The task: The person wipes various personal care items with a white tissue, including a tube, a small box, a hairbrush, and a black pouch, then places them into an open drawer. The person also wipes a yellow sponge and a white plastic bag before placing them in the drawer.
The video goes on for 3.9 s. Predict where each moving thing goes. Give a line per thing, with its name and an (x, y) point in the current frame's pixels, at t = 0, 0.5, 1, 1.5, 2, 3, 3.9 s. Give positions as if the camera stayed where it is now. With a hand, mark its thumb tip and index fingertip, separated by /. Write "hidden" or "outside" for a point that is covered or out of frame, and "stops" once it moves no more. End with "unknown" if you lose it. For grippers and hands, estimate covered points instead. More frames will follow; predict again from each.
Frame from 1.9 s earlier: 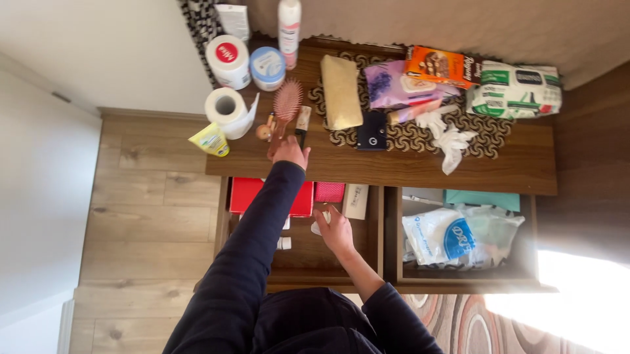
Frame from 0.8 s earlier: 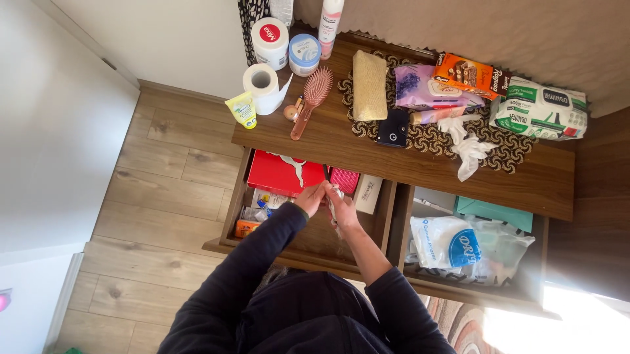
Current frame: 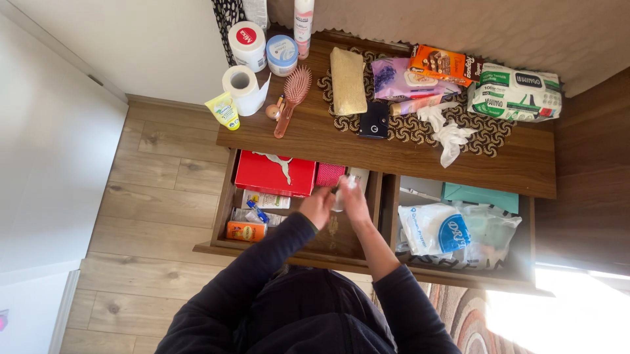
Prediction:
white wiping tissue: (343, 194) (350, 204) (334, 211) (292, 217) (285, 223) (311, 205) (323, 205)
small black and beige cosmetic tube: (334, 190) (339, 196) (294, 181) (276, 202) (273, 205) hidden hidden
pink hairbrush: (294, 94) (294, 94) (294, 94) (294, 94) (294, 94) (297, 96) (306, 105)
left hand: (337, 201)/(335, 196) (335, 210)/(332, 201) (295, 198)/(289, 193) (266, 214)/(266, 200) (255, 209)/(260, 196) (290, 145)/(285, 136) (300, 133)/(296, 133)
right hand: (337, 174)/(336, 186) (354, 178)/(353, 195) (325, 187)/(329, 191) (275, 203)/(282, 207) (277, 208)/(282, 209) (309, 181)/(312, 187) (320, 183)/(320, 184)

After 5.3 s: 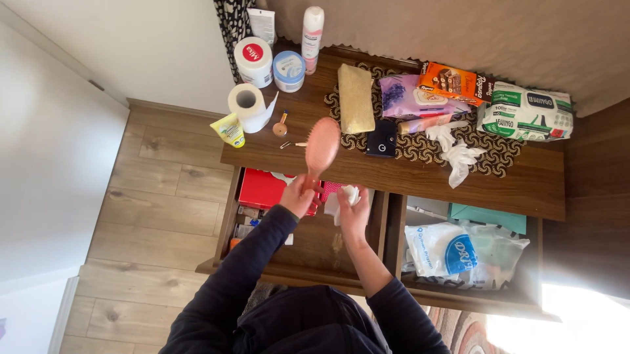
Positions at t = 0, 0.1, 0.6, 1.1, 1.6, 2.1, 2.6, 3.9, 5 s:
white wiping tissue: (345, 198) (346, 195) (342, 189) (382, 182) (354, 248) (349, 267) (347, 271) (316, 222) (319, 241)
pink hairbrush: (320, 153) (326, 167) (342, 210) (345, 211) (333, 226) (332, 239) (334, 245) (296, 222) (296, 222)
left hand: (313, 191)/(317, 183) (318, 199)/(325, 196) (333, 224)/(329, 231) (329, 230)/(328, 229) (304, 232)/(309, 218) (306, 240)/(310, 231) (307, 244)/(311, 239) (284, 148)/(282, 148) (292, 211)/(289, 219)
right hand: (338, 189)/(348, 188) (337, 190)/(347, 183) (345, 192)/(343, 181) (400, 177)/(393, 172) (354, 217)/(354, 218) (348, 238)/(351, 244) (346, 245)/(350, 251) (316, 203)/(317, 199) (310, 218)/(317, 219)

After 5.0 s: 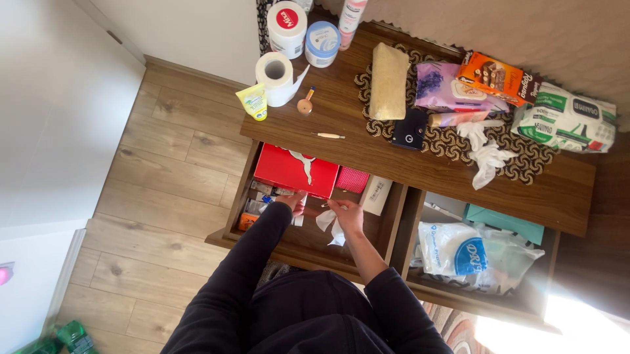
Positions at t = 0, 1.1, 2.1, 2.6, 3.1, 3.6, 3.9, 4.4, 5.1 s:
white wiping tissue: (331, 226) (341, 258) (327, 204) (309, 182) (316, 190) (334, 207) (343, 218) (343, 256) (351, 262)
thin cream-handled cuticle tool: (329, 136) (329, 136) (324, 134) (287, 103) (284, 109) (292, 107) stops
round beige makeup sponge: (305, 106) (305, 106) (305, 106) (305, 106) (305, 109) (333, 173) (340, 189) hidden hidden
left hand: (306, 192)/(302, 200) (311, 234)/(309, 236) (315, 141)/(313, 139) (286, 114)/(281, 109) (307, 119)/(304, 116) (332, 182)/(329, 177) (340, 197)/(341, 178) (301, 233)/(297, 227) (308, 229)/(303, 228)
right hand: (324, 202)/(331, 204) (333, 234)/(337, 233) (324, 186)/(324, 181) (306, 164)/(305, 161) (315, 172)/(315, 169) (337, 179)/(335, 172) (344, 194)/(342, 186) (327, 237)/(329, 232) (340, 243)/(340, 237)

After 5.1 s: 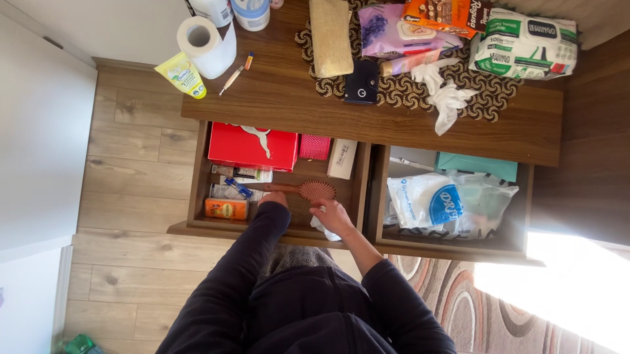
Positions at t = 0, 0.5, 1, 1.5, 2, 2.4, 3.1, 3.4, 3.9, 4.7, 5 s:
white wiping tissue: (325, 227) (345, 218) (349, 207) (369, 157) (368, 123) (361, 156) (313, 140) (299, 171) (318, 161) (340, 122) (362, 181)
black card wallet pouch: (361, 83) (361, 83) (361, 83) (361, 83) (360, 78) (358, 113) (311, 173) (312, 148) (324, 130) (344, 148) (341, 160)
left hand: (281, 203)/(276, 204) (315, 193)/(312, 192) (341, 174)/(336, 165) (356, 121)/(346, 109) (354, 96)/(346, 101) (363, 125)/(355, 123) (300, 146)/(313, 146) (291, 147)/(307, 139) (317, 146)/(329, 134) (350, 164)/(350, 144) (349, 172)/(354, 154)
right hand: (310, 210)/(311, 205) (339, 199)/(337, 193) (347, 186)/(344, 179) (364, 135)/(364, 128) (369, 97)/(375, 90) (366, 132)/(366, 127) (308, 164)/(311, 137) (294, 196)/(296, 163) (324, 160)/(312, 149) (358, 118)/(352, 105) (330, 147)/(336, 144)

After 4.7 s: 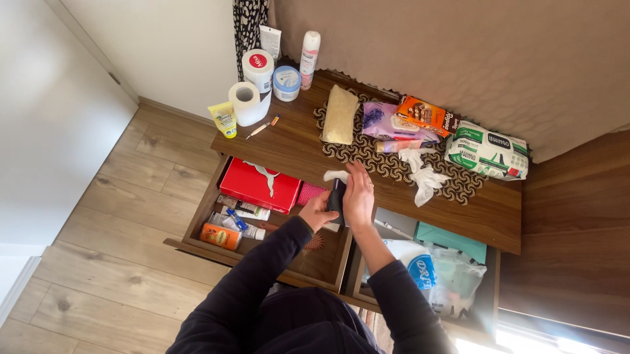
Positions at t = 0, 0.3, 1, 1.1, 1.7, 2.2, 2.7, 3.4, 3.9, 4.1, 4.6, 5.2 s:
white wiping tissue: (336, 177) (346, 229) (340, 228) (332, 231) (338, 238) (332, 235) (335, 232) (332, 231) (329, 211) (337, 235) (332, 221) (319, 220)
black card wallet pouch: (336, 199) (332, 210) (331, 189) (338, 191) (340, 195) (323, 191) (332, 198) (329, 197) (322, 192) (321, 212) (329, 195) (308, 187)
left hand: (339, 215)/(341, 199) (336, 224)/(343, 209) (327, 198)/(328, 181) (327, 207)/(334, 192) (325, 218)/(329, 182) (310, 187)/(311, 190) (318, 196)/(319, 183) (325, 203)/(317, 180) (326, 205)/(324, 190) (331, 219)/(333, 212) (326, 200)/(322, 191) (306, 192)/(302, 192)
right hand: (351, 177)/(348, 166) (324, 195)/(330, 195) (349, 195)/(343, 204) (339, 191)/(341, 199) (337, 202)/(347, 206) (348, 208)/(343, 202) (352, 199)/(349, 196) (339, 202)/(337, 205) (328, 202)/(336, 183) (317, 195)/(327, 202) (354, 186)/(339, 196) (309, 197)/(313, 214)

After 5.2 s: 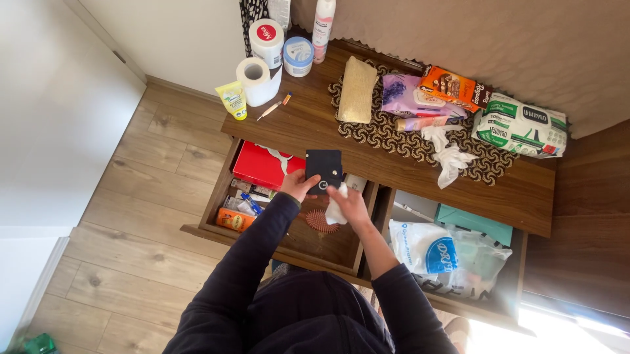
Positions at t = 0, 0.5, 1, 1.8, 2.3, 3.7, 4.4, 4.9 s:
white wiping tissue: (336, 206) (343, 223) (337, 242) (337, 245) (338, 246) (395, 185) (389, 176) (384, 170)
black card wallet pouch: (324, 171) (309, 203) (307, 228) (301, 223) stops
pink and lilac cream tube: (421, 123) (421, 123) (421, 123) (421, 123) (421, 123) (422, 119) (395, 134) (363, 192)
left hand: (322, 176)/(317, 175) (303, 216)/(305, 202) (297, 229)/(302, 228) (288, 224)/(293, 221) (286, 222)/(286, 220) (395, 136)/(398, 118) (389, 164)/(374, 155) (362, 211)/(351, 197)
right hand: (325, 182)/(330, 199) (339, 198)/(347, 210) (332, 221)/(340, 229) (330, 224)/(337, 229) (331, 224)/(338, 229) (396, 166)/(399, 172) (405, 155)/(395, 161) (365, 152)/(371, 166)

